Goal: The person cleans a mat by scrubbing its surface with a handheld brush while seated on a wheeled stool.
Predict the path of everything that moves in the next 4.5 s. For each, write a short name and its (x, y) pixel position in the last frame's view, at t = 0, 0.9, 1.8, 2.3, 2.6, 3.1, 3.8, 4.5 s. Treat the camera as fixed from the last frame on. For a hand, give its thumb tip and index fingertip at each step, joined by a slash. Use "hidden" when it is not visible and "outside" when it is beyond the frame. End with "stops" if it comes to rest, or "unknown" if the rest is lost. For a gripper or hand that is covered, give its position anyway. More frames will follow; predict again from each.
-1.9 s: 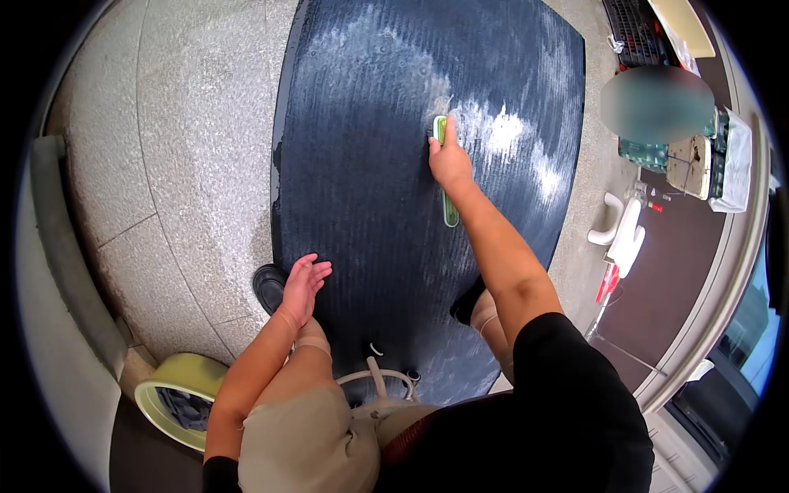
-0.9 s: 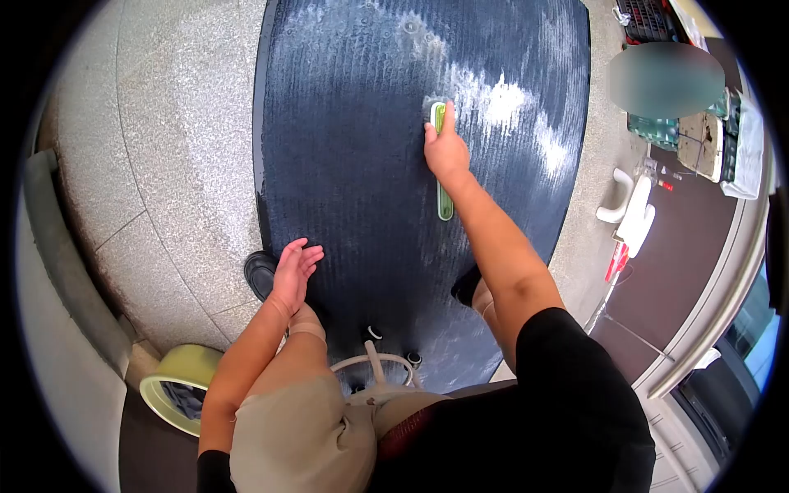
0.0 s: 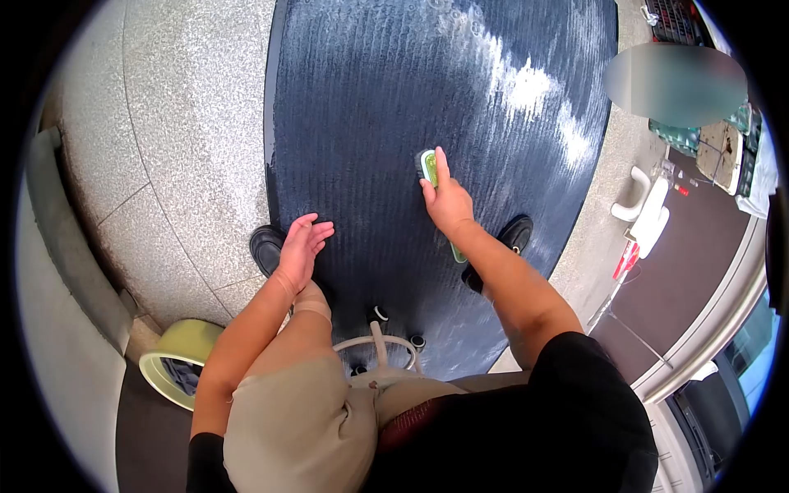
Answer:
green and white scrub brush: (440, 195) (377, 187) (346, 123) (319, 113) (309, 116) (333, 87) (360, 90) (396, 147)
right hand: (423, 184)/(443, 149) (360, 178)/(380, 136) (325, 113)/(348, 73) (295, 98)/(313, 56) (288, 112)/(285, 72) (312, 99)/(320, 57) (339, 78)/(360, 39) (384, 145)/(396, 103)

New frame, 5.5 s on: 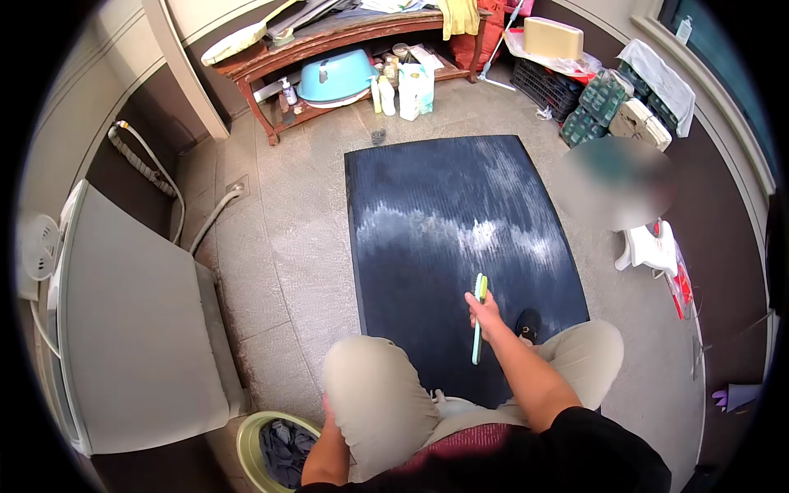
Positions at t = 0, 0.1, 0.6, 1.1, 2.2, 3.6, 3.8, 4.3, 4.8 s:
green and white scrub brush: (478, 313) (490, 315) (489, 345) (488, 347) (470, 254) (475, 251) (471, 242) (479, 234) (489, 238)
left hand: (330, 385)/(336, 380) (322, 395)/(327, 391) (303, 397)/(306, 394) (330, 387)/(336, 388) (420, 268)/(428, 275) (414, 261)/(422, 265) stops
right hand: (466, 295)/(474, 294) (480, 293)/(484, 296) (487, 308)/(484, 316) (482, 319)/(481, 325) (461, 244)/(472, 231) (464, 242)/(472, 229) (461, 232)/(470, 220) (468, 224)/(478, 213) (478, 229)/(488, 219)

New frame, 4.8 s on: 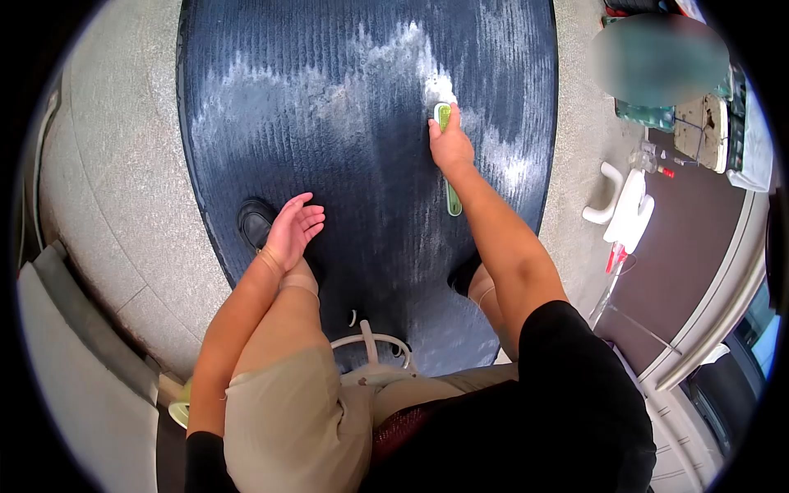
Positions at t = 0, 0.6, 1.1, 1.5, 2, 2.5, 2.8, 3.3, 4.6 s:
green and white scrub brush: (448, 150) (460, 150) (471, 143) (479, 154) (485, 157) (444, 230) (454, 178) (473, 147) (467, 198)
left hand: (299, 200)/(311, 195) (298, 201)/(311, 196) (298, 201)/(312, 196) (298, 202)/(312, 198) (297, 203)/(314, 200) (295, 199)/(311, 197) (291, 202)/(309, 198) (321, 217)/(337, 212) (318, 198)/(339, 200)
right hand: (433, 129)/(457, 111) (446, 123)/(473, 107) (458, 116)/(483, 103) (471, 123)/(495, 114) (475, 126)/(498, 117) (432, 214)/(455, 192) (443, 155)/(467, 140) (464, 131)/(487, 118) (456, 175)/(478, 158)

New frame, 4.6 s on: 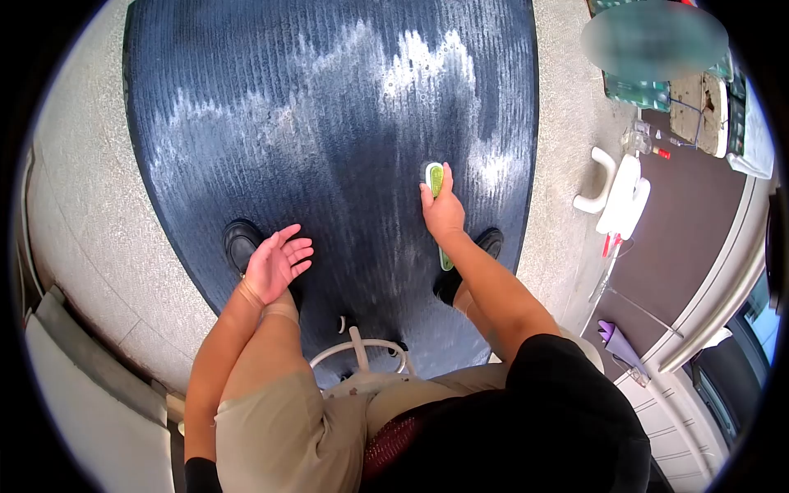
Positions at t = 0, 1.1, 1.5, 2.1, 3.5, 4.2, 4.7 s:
green and white scrub brush: (439, 207) (401, 188) (410, 180) (431, 183) (446, 255) (476, 192) (483, 130)
left hand: (276, 232)/(300, 228) (275, 236)/(298, 230) (279, 235)/(300, 229) (280, 236)/(301, 230) (270, 215)/(289, 204) (365, 224)/(376, 225) (361, 213)/(375, 215)
right hand: (424, 183)/(449, 162) (388, 183)/(409, 150) (390, 160)/(414, 129) (411, 167)/(435, 139) (438, 251)/(458, 228) (469, 183)/(488, 163) (472, 121)/(489, 99)

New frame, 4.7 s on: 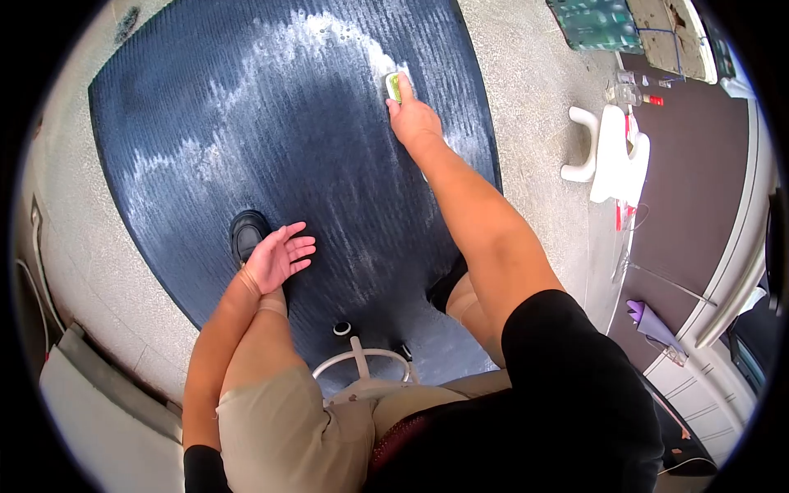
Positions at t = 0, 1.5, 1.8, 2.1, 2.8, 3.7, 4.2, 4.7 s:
green and white scrub brush: (406, 113) (406, 147) (421, 182) (411, 115) (391, 112) (425, 143) (443, 243) (447, 222)
left hand: (284, 226)/(305, 225) (277, 213)/(297, 208) stops
right hand: (390, 108)/(404, 80) (393, 146)/(407, 115) (409, 180)/(423, 149) (395, 99)/(413, 73) (374, 98)/(395, 71) (409, 131)/(427, 103) (429, 230)/(446, 200) (434, 219)/(453, 192)

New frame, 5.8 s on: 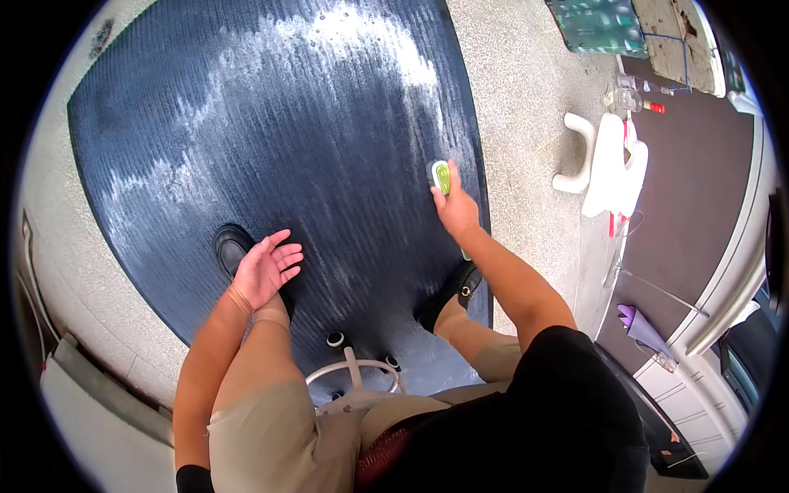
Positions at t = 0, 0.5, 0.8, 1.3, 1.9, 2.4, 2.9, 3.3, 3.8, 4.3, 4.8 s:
green and white scrub brush: (450, 200) (455, 163) (469, 172) (479, 183) (463, 176) (461, 166) (452, 171) (423, 97) (437, 71) (451, 53) (454, 53)
right hand: (434, 191)/(454, 161) (438, 146)/(459, 121) (452, 152)/(476, 133) (463, 159)/(483, 140) (443, 160)/(463, 137) (442, 144)/(465, 123) (432, 158)/(452, 129) (400, 72)/(429, 54) (413, 46)/(442, 33) (424, 29)/(451, 21) (430, 24)/(456, 19)

